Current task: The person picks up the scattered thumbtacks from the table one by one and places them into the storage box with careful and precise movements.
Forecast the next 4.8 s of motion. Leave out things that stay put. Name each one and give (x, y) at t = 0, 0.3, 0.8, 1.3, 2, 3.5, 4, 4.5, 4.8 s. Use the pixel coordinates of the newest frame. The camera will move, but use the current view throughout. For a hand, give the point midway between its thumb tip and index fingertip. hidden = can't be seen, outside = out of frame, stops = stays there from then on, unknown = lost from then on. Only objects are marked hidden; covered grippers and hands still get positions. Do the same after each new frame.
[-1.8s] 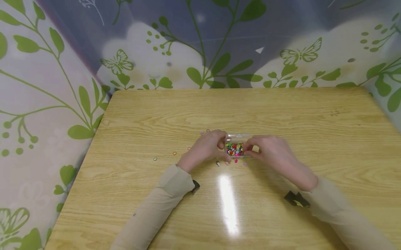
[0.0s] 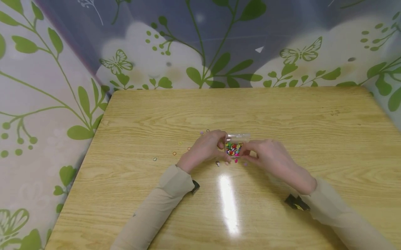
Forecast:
lilac thumbtack: (245, 165) (245, 165) (243, 164) (240, 156) (234, 145) hidden hidden hidden hidden
right hand: (240, 156) (241, 162) (243, 164) (240, 154) (234, 143) (239, 145) stops

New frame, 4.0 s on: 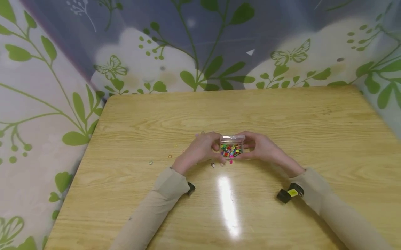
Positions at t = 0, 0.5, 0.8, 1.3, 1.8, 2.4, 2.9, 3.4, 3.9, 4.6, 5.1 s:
green thumbtack: (151, 162) (151, 162) (151, 162) (151, 162) (151, 162) (154, 161) (159, 154) (198, 151) (222, 149) (226, 148) hidden
left hand: (224, 153) (224, 153) (223, 149) (181, 130) (157, 158) (155, 158) (161, 149) (198, 150) (222, 150) (225, 149) (222, 147)

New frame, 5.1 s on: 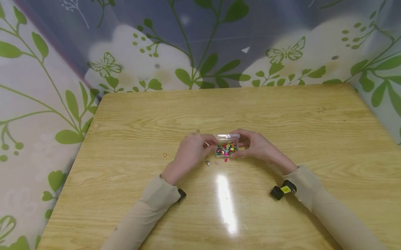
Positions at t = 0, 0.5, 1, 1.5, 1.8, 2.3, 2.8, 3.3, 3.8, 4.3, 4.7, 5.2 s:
dark-rimmed thumbtack: (198, 131) (198, 131) (198, 130) (196, 129) (200, 129) (212, 146) (225, 147) (224, 145) hidden hidden hidden hidden
left hand: (217, 145) (195, 127) (199, 131) (195, 128) (199, 129) (212, 146) (224, 147) (224, 144) (219, 139) (197, 127) (194, 134) (196, 133)

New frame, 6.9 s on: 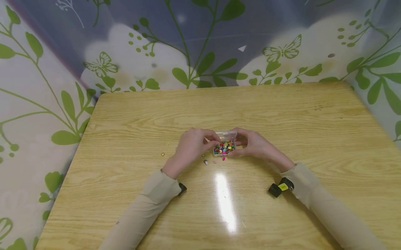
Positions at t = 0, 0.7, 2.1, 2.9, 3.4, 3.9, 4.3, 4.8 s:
yellow thumbtack: hidden hidden (168, 142) (166, 140) (184, 138) (210, 144) (220, 146) (220, 146)
left hand: (218, 142) (220, 142) (171, 140) (167, 137) (185, 138) (209, 142) (220, 145) (220, 145)

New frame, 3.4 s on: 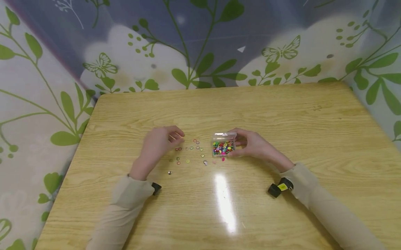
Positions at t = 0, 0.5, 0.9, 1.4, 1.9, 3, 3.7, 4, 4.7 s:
yellow thumbtack: (184, 139) (209, 144) (219, 147) (220, 147) hidden hidden hidden hidden hidden
red thumbtack: (195, 140) hidden hidden hidden hidden (192, 138) (201, 143) (212, 149) (221, 147)
left hand: (184, 138) (209, 142) (219, 145) (220, 146) (207, 132) (190, 136) (201, 143) (212, 149) (221, 146)

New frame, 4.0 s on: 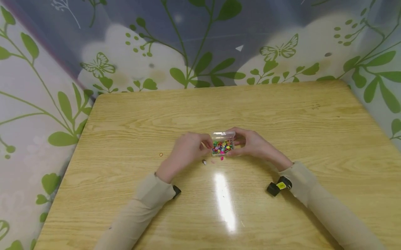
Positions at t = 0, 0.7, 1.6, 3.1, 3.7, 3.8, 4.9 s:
red thumbtack: (211, 148) (220, 146) hidden hidden hidden hidden hidden
purple thumbtack: hidden hidden hidden (201, 143) (216, 147) (217, 147) hidden
left hand: (211, 148) (219, 146) (204, 137) (203, 143) (217, 147) (218, 147) (205, 139)

